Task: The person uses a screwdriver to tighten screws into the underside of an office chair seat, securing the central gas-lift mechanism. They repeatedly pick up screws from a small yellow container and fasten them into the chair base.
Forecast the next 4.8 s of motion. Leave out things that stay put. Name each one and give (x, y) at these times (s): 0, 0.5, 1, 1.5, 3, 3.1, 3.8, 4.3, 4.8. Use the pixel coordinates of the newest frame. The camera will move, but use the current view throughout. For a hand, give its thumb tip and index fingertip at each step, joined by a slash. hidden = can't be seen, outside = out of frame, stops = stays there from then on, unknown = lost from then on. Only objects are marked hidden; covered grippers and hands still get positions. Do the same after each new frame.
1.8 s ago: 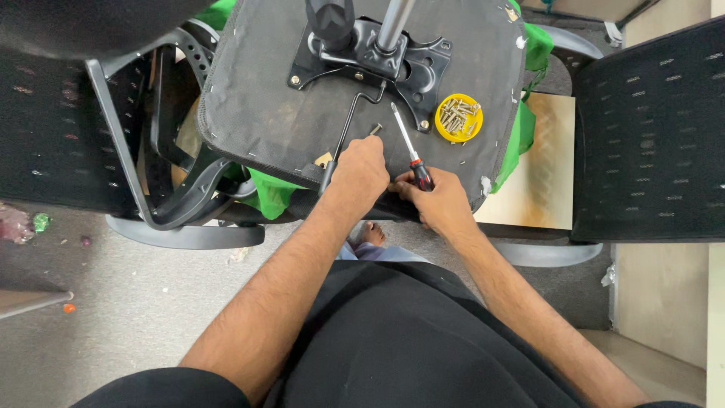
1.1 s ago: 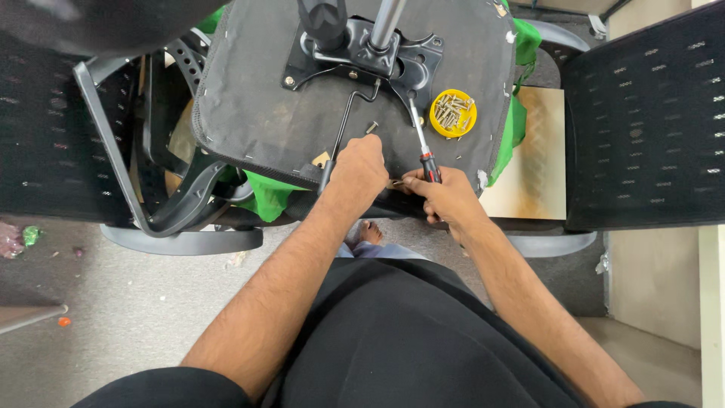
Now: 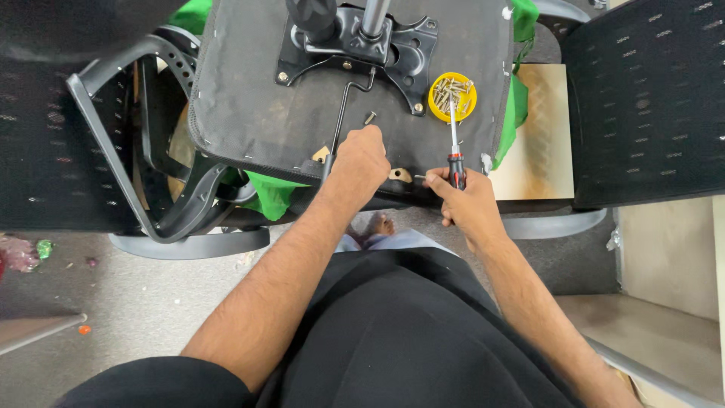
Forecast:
red and black screwdriver: (455, 155) (456, 156) (414, 145) (426, 148) (453, 147) (451, 147) (448, 155) (446, 148) (440, 151)
small metal screw: (420, 177) (426, 177) (417, 177) (408, 178) hidden hidden (403, 179) stops
left hand: (381, 151)/(379, 150) (385, 168)/(378, 155) (385, 172)/(381, 158) (385, 158)/(382, 154) (394, 187)/(396, 171) stops
right hand: (431, 177)/(430, 180) (435, 178)/(432, 178) (414, 177)/(411, 179) (412, 176)/(414, 177) (453, 153)/(477, 103) (450, 154)/(473, 104) (441, 163)/(477, 114) (447, 150)/(479, 112) (431, 155)/(460, 117)

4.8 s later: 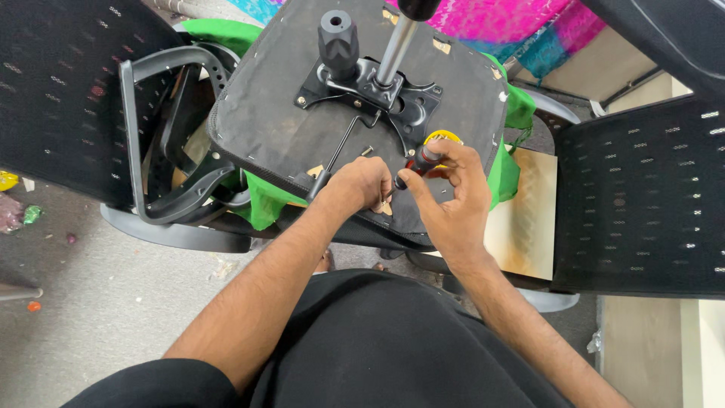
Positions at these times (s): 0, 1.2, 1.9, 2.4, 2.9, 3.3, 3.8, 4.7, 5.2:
red and black screwdriver: (412, 171) (400, 165) (396, 162) (392, 155) (389, 151) (387, 151) (388, 146) (385, 149) (389, 153)
left hand: (375, 211)/(383, 201) (377, 211)/(384, 200) (378, 209)/(386, 201) (396, 185)/(392, 167) (392, 165)/(382, 135) (387, 161)/(377, 125) (388, 160)/(379, 112) (389, 162)/(384, 122) (394, 174)/(391, 116)
right hand: (405, 174)/(431, 145) (407, 171)/(421, 141) (405, 172)/(421, 139) (394, 164)/(406, 130) (388, 157)/(396, 127) (394, 158)/(393, 122) (388, 154)/(391, 118) (380, 155)/(387, 121) (388, 157)/(397, 125)

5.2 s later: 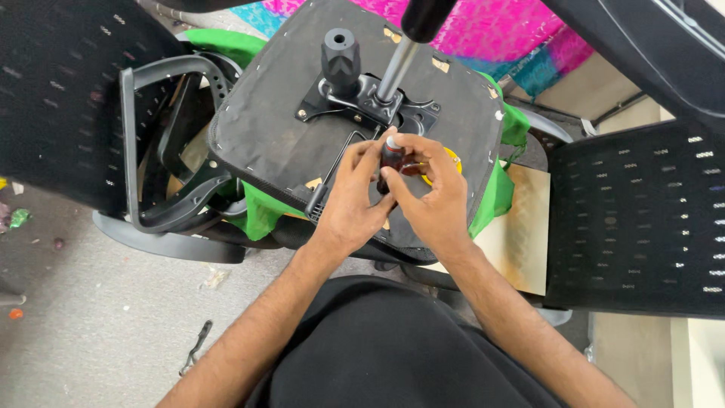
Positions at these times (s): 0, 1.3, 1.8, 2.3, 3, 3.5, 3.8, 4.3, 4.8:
red and black screwdriver: (389, 168) (394, 166) (399, 172) stops
left hand: (393, 188)/(391, 131) (386, 189)/(390, 135) (391, 193)/(398, 146) (391, 188)/(398, 145) (392, 193)/(394, 138) (387, 194)/(392, 137) (390, 191)/(400, 153) (400, 186)/(403, 153) (400, 190)/(407, 143)
right hand: (388, 172)/(398, 140) (391, 177)/(403, 146) (389, 177)/(410, 151) (392, 177)/(409, 153) (402, 188)/(406, 159) (410, 181)/(409, 153) (395, 185)/(411, 157) (407, 179)/(412, 155) (398, 184)/(411, 159)

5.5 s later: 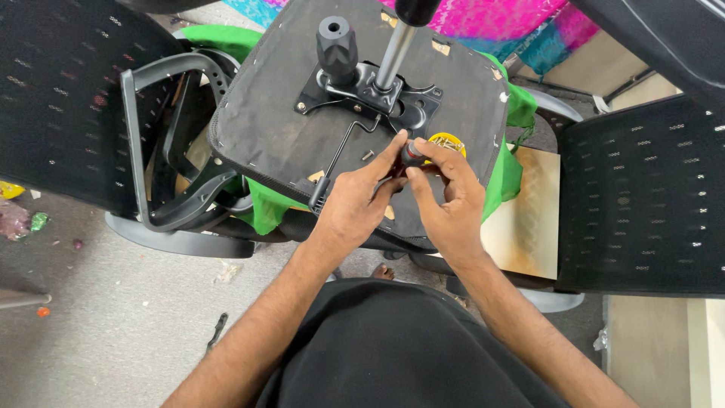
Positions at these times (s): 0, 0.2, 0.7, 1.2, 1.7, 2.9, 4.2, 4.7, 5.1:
red and black screwdriver: (406, 163) (408, 171) (411, 172) (407, 173) (403, 162) (385, 173) (387, 169) (391, 174) (394, 177)
left hand: (400, 183)/(403, 130) (406, 190)/(409, 146) (405, 183)/(410, 146) (403, 189)/(411, 149) (398, 181)/(402, 129) (378, 192)/(389, 144) (383, 191)/(382, 133) (386, 195)/(384, 131) (387, 198)/(391, 153)
right hand: (411, 175)/(418, 147) (399, 177)/(423, 151) (397, 175)/(425, 151) (396, 184)/(421, 156) (407, 177)/(413, 151) (385, 185)/(402, 165) (389, 184)/(393, 156) (392, 193)/(404, 168) (390, 193)/(405, 171)

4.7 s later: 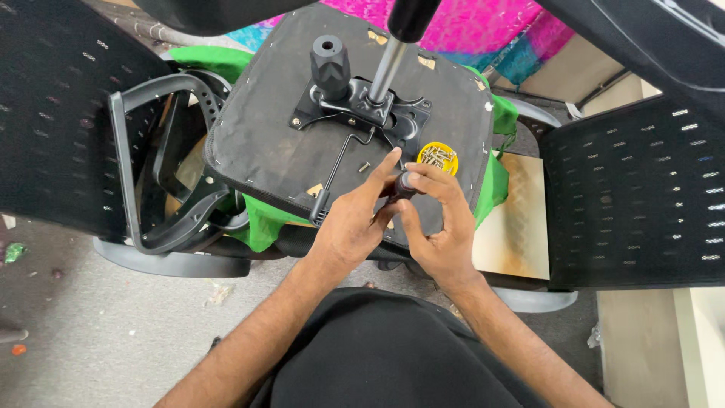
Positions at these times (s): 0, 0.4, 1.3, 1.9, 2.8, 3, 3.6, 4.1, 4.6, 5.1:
left hand: (397, 208)/(393, 147) (398, 211)/(401, 168) (399, 211)/(399, 153) (402, 206)/(395, 140) (399, 199)/(398, 135) (411, 199)/(420, 149) (404, 196)/(410, 142) (402, 196)/(406, 140) (397, 192)/(405, 135) (393, 200)/(402, 140)
right hand: (403, 206)/(417, 182) (401, 207)/(417, 185) (405, 206)/(417, 181) (406, 203)/(420, 174) (406, 189)/(418, 164) (396, 189)/(422, 165) (413, 186)/(423, 164) (410, 189)/(418, 164) (412, 184)/(419, 160) (405, 193)/(416, 168)

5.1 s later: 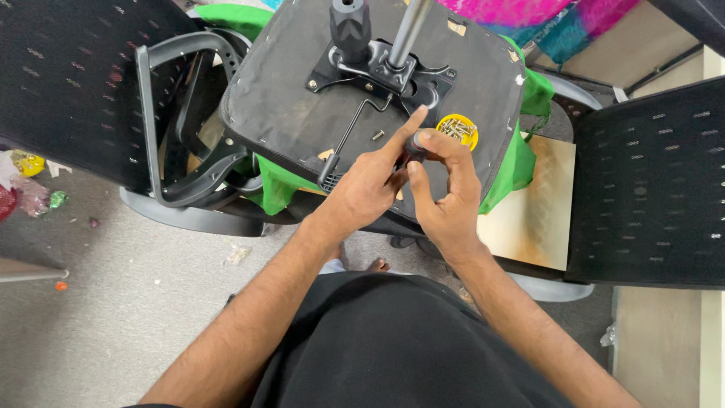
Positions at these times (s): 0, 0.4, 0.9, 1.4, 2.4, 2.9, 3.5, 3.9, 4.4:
red and black screwdriver: (411, 153) (415, 148) (416, 149) (417, 155) (355, 135) (337, 152) (282, 158) (232, 115) (233, 109)
small metal screw: hidden hidden hidden hidden (454, 137) (468, 132) (393, 156) hidden hidden
left hand: (401, 175)/(415, 111) (406, 165)/(419, 113) (410, 168)/(425, 107) (412, 173)/(424, 128) (371, 125)/(361, 98) (348, 127)/(339, 112) (307, 142)/(304, 139) (258, 119)/(231, 104) (264, 117)/(231, 123)
right hand: (413, 168)/(427, 141) (408, 157)/(430, 134) (412, 160)/(431, 138) (403, 161)/(429, 142) (457, 146)/(461, 139) (472, 131)/(474, 131) (402, 155)/(391, 140) (377, 150)/(375, 150) (331, 179)/(361, 178)

